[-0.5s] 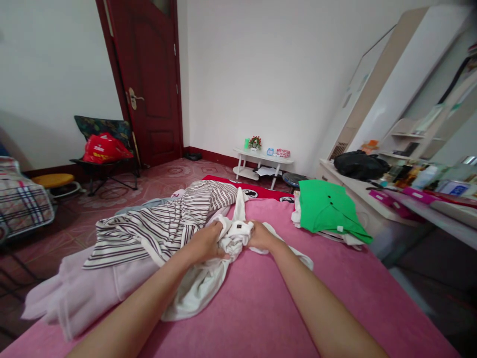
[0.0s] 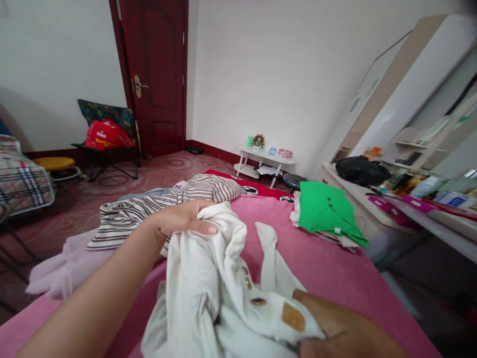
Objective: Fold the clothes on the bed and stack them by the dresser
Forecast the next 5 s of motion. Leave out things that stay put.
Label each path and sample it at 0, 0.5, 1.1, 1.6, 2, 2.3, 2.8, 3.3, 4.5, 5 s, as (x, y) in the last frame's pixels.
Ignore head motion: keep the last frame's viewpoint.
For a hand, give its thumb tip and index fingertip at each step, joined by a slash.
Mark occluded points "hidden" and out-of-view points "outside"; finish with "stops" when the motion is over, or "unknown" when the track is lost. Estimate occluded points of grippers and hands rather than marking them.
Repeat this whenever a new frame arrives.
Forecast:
white long-sleeved top with buttons: (220, 293) (282, 255) (263, 248) (258, 245) (263, 243) (259, 245) (271, 265) (262, 295) (257, 291) (244, 289)
left hand: (217, 231)/(223, 227) (237, 160)/(235, 156) (245, 320)/(259, 283) (220, 186)/(214, 171) (220, 278)/(235, 251) (198, 268)/(223, 258) (196, 261)/(212, 270) outside/(256, 342) (258, 265)/(262, 246) (222, 221)/(224, 218)
right hand: (294, 342)/(261, 329) (353, 207)/(343, 203) (301, 275)/(302, 266) (299, 275)/(302, 284) (346, 254)/(351, 255) (321, 272)/(318, 243) (348, 291)/(332, 294) outside/(319, 333) (270, 235)/(267, 225) (289, 237)/(281, 230)

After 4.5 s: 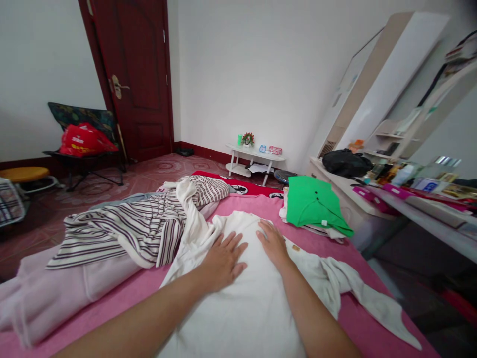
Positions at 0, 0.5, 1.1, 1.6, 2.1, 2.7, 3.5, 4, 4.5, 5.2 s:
white long-sleeved top with buttons: (246, 293) (233, 292) (227, 287) (250, 292) (252, 293) (253, 294) (253, 294) (253, 290) (242, 281) (245, 269)
left hand: (246, 266)/(249, 246) (208, 224)/(209, 220) (200, 206)/(199, 210) (263, 248)/(262, 232) (264, 262)/(263, 235) (263, 255)/(260, 236) (246, 237)/(254, 228) (249, 238)/(256, 234) (225, 225)/(225, 213) (233, 200)/(234, 195)
right hand: (258, 233)/(256, 224) (278, 234)/(270, 227) (277, 233)/(269, 227) (312, 234)/(313, 227) unknown

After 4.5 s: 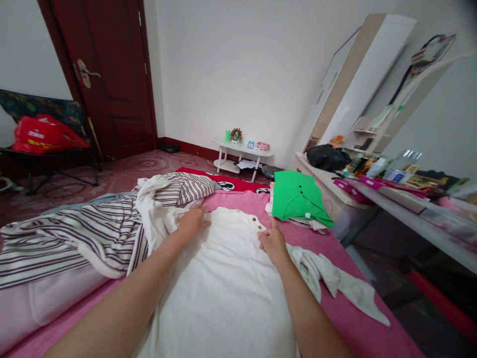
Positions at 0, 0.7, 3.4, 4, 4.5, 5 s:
white long-sleeved top with buttons: (227, 278) (231, 266) (221, 304) (226, 310) (231, 316) (235, 270)
left hand: (209, 222)/(209, 210) (218, 196)/(219, 191) outside unknown

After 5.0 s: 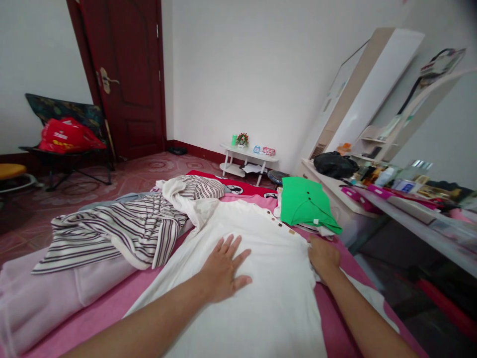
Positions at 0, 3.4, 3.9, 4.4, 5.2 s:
white long-sleeved top with buttons: (250, 268) (246, 261) (250, 274) (243, 294) (252, 287)
left hand: (252, 279)/(251, 250) (250, 267)/(251, 247) (249, 269)/(251, 248) unknown

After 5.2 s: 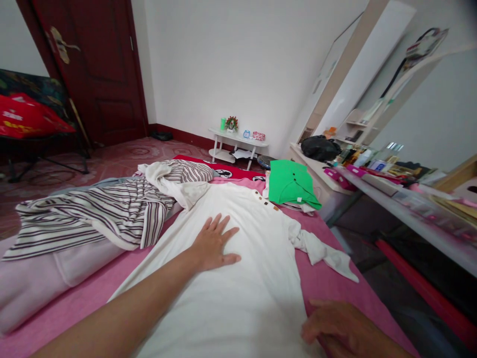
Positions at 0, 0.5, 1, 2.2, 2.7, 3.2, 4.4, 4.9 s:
white long-sleeved top with buttons: (238, 257) (234, 244) (234, 244) (222, 247) (219, 246) (222, 240) (223, 250) (239, 249)
left hand: (240, 259)/(238, 229) (240, 259)/(238, 230) (230, 247)/(232, 227) (178, 184)/(174, 180) (157, 176)/(149, 174) (233, 161)/(243, 147) (122, 310)/(136, 291) unknown

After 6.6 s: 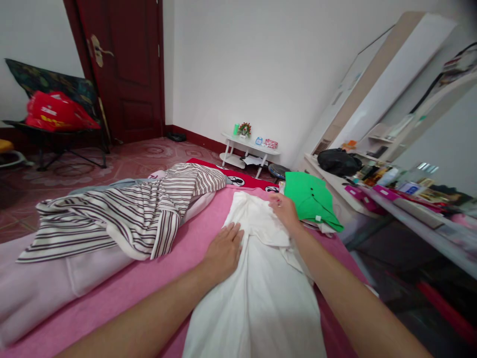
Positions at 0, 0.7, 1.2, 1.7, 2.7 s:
white long-sleeved top with buttons: (255, 271) (266, 280) (265, 284) (264, 288) (249, 259)
left hand: (241, 247)/(244, 232) (259, 310)/(250, 289) (256, 332)/(264, 324) (254, 253)/(258, 241) (246, 232)/(245, 218)
right hand: (278, 206)/(275, 201) (315, 258)/(318, 262) unknown

